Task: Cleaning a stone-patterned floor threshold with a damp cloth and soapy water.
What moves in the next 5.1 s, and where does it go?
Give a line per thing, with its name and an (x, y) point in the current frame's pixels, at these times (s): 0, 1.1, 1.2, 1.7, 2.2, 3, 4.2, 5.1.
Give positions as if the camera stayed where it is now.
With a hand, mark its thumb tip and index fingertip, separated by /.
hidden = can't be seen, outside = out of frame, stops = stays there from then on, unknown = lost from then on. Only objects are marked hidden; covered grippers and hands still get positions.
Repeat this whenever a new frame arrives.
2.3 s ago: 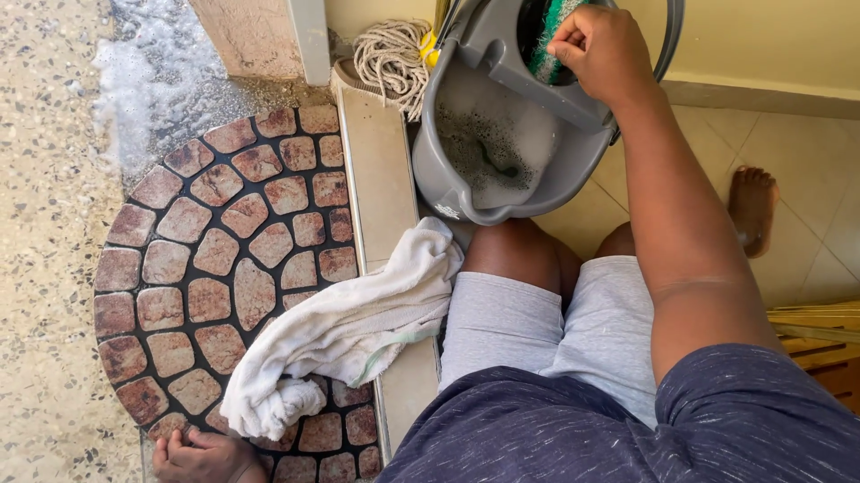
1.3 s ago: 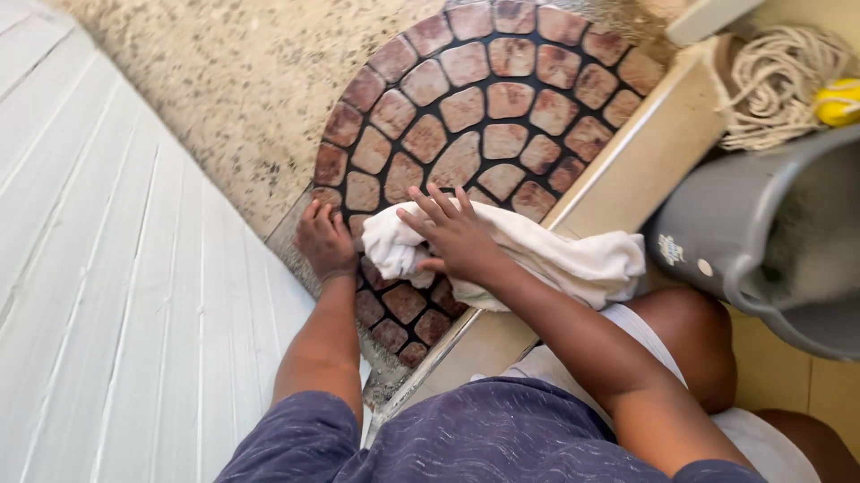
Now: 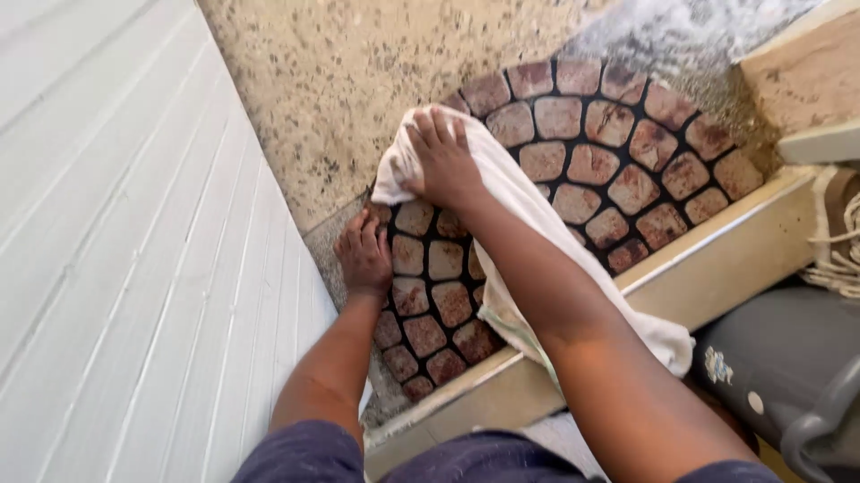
white cleaning cloth: (524, 221) (530, 246) (530, 251) (536, 246) (505, 277) (527, 267) (511, 267) (537, 247)
right hand: (403, 189)/(408, 127) (426, 229)/(410, 210) (421, 232)/(413, 217) (401, 191)/(402, 155) (466, 143)/(511, 100) (566, 120)/(581, 107) (510, 98)/(507, 65) (463, 142)/(462, 111)

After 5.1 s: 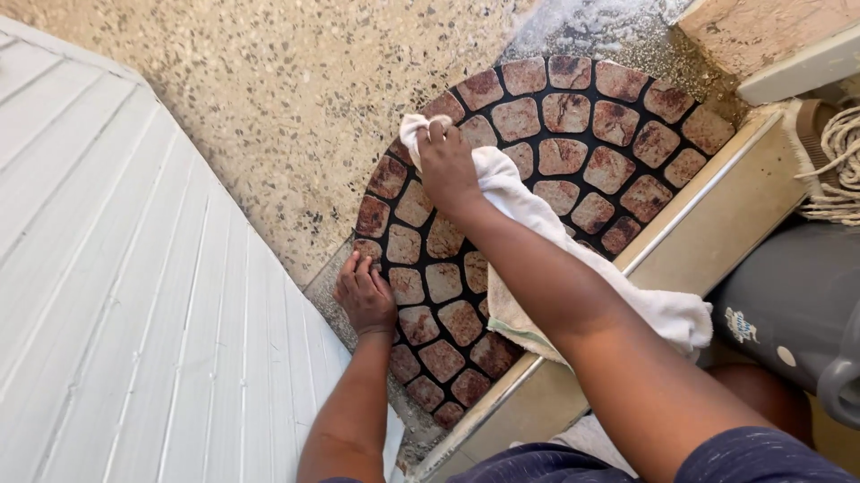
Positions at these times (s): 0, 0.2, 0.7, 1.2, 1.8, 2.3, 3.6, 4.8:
white cleaning cloth: (537, 235) (511, 266) (512, 267) (526, 266) (523, 257) (522, 254) (534, 251) (521, 313)
left hand: (374, 272)/(366, 258) (375, 273)/(368, 258) (376, 273)/(369, 260) (376, 273)/(368, 259) (376, 274)/(370, 260) (375, 273)/(368, 259) (371, 271)/(366, 257) (424, 228)/(409, 199)
right hand: (430, 157)/(421, 129) (442, 164)/(450, 158) (431, 155)/(429, 110) (513, 120)/(519, 97) (482, 93)/(483, 72) (487, 89)/(485, 64) (555, 106)/(535, 80) (494, 178)/(505, 164)

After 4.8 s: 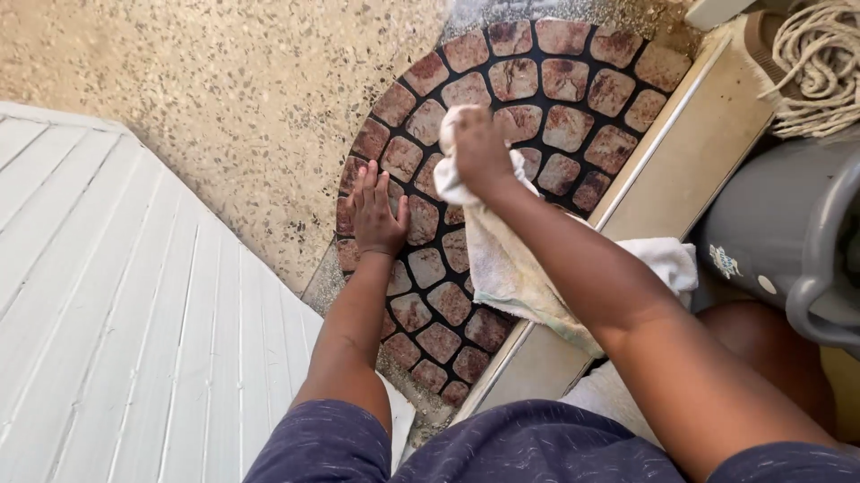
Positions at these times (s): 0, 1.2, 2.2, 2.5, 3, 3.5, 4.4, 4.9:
white cleaning cloth: (511, 262) (523, 233) (549, 267) (550, 223) (535, 244) (532, 240) stops
right hand: (459, 136)/(468, 123) (521, 107)/(514, 98) (520, 221)/(507, 207) (596, 95)/(596, 71) (511, 129)/(495, 109) (518, 111)/(504, 92) (466, 127)/(454, 116) (471, 133)/(473, 123)

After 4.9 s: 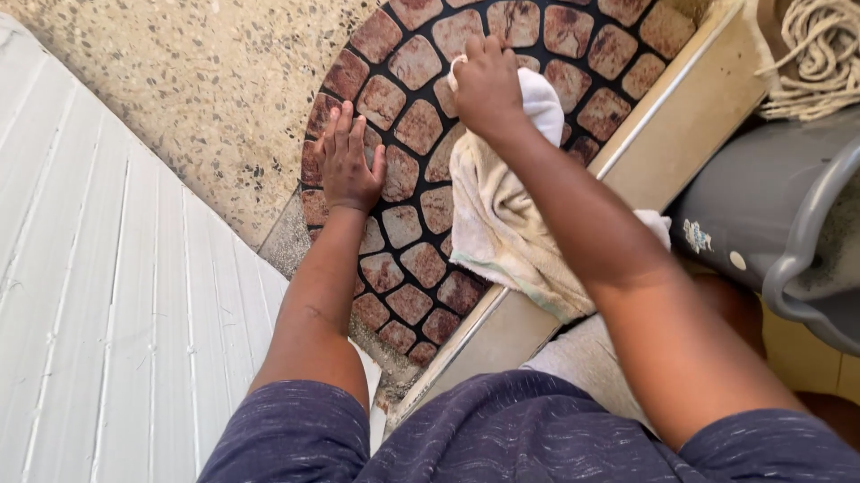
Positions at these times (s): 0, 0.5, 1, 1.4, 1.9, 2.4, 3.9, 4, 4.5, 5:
white cleaning cloth: (507, 212) (499, 217) (496, 211) (503, 209) (500, 203) (483, 208) (504, 192) (500, 190) (481, 210) (484, 211)
right hand: (459, 86)/(462, 75) (461, 73)/(469, 85) (433, 51)/(429, 36) (467, 83)/(464, 71) (447, 64)/(443, 47) (399, 60)/(419, 29) (535, 56)/(521, 50) (487, 23)/(473, 16) (396, 71)/(392, 61) (387, 97)/(386, 92)

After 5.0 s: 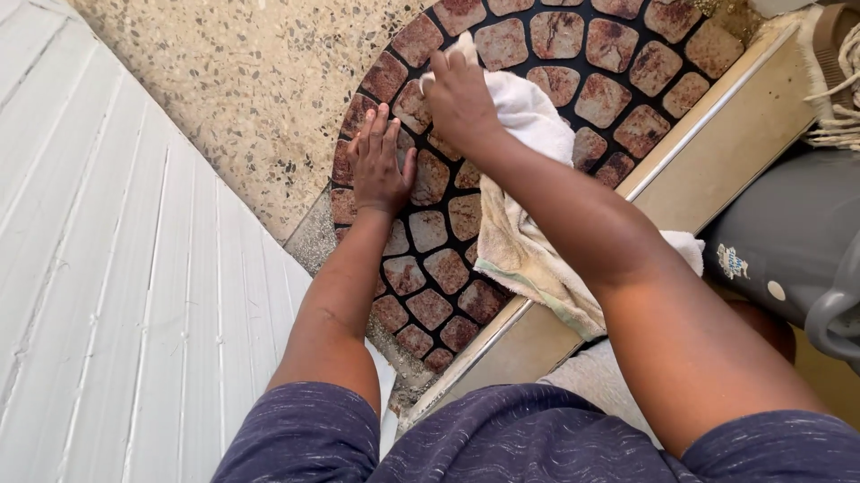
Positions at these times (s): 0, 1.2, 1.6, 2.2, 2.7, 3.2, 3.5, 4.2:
white cleaning cloth: (521, 221) (510, 225) (551, 164) (554, 227) (542, 202) stops
right hand: (435, 99)/(433, 94) (424, 68)/(441, 60) (414, 75)/(418, 70) (550, 124)/(536, 132) (611, 16)/outside (612, 16)/(619, 28) outside (600, 10)/(609, 17)

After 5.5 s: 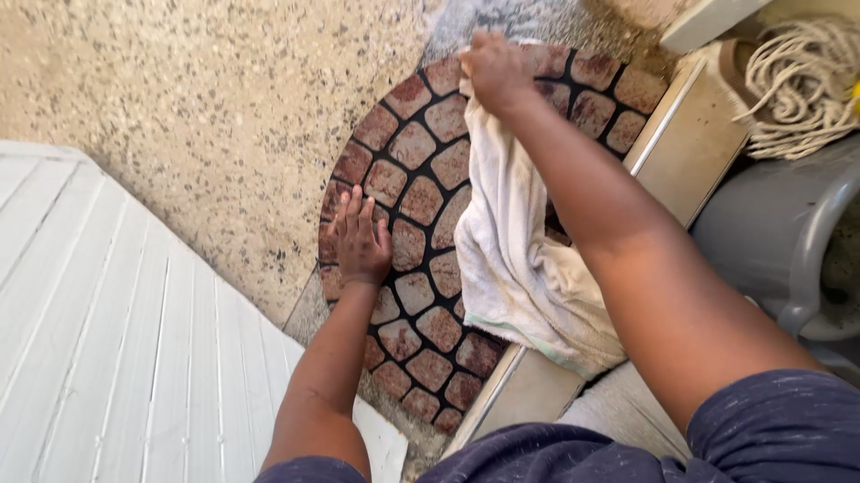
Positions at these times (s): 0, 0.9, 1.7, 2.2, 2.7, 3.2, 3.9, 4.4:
right hand: (465, 59)/(464, 64) (469, 58)/(465, 53) (460, 77)/(457, 68) (428, 81)/(427, 79) (506, 88)/(499, 86) (527, 78)/(536, 51) (574, 80)/(564, 84) (594, 130)/(618, 103)

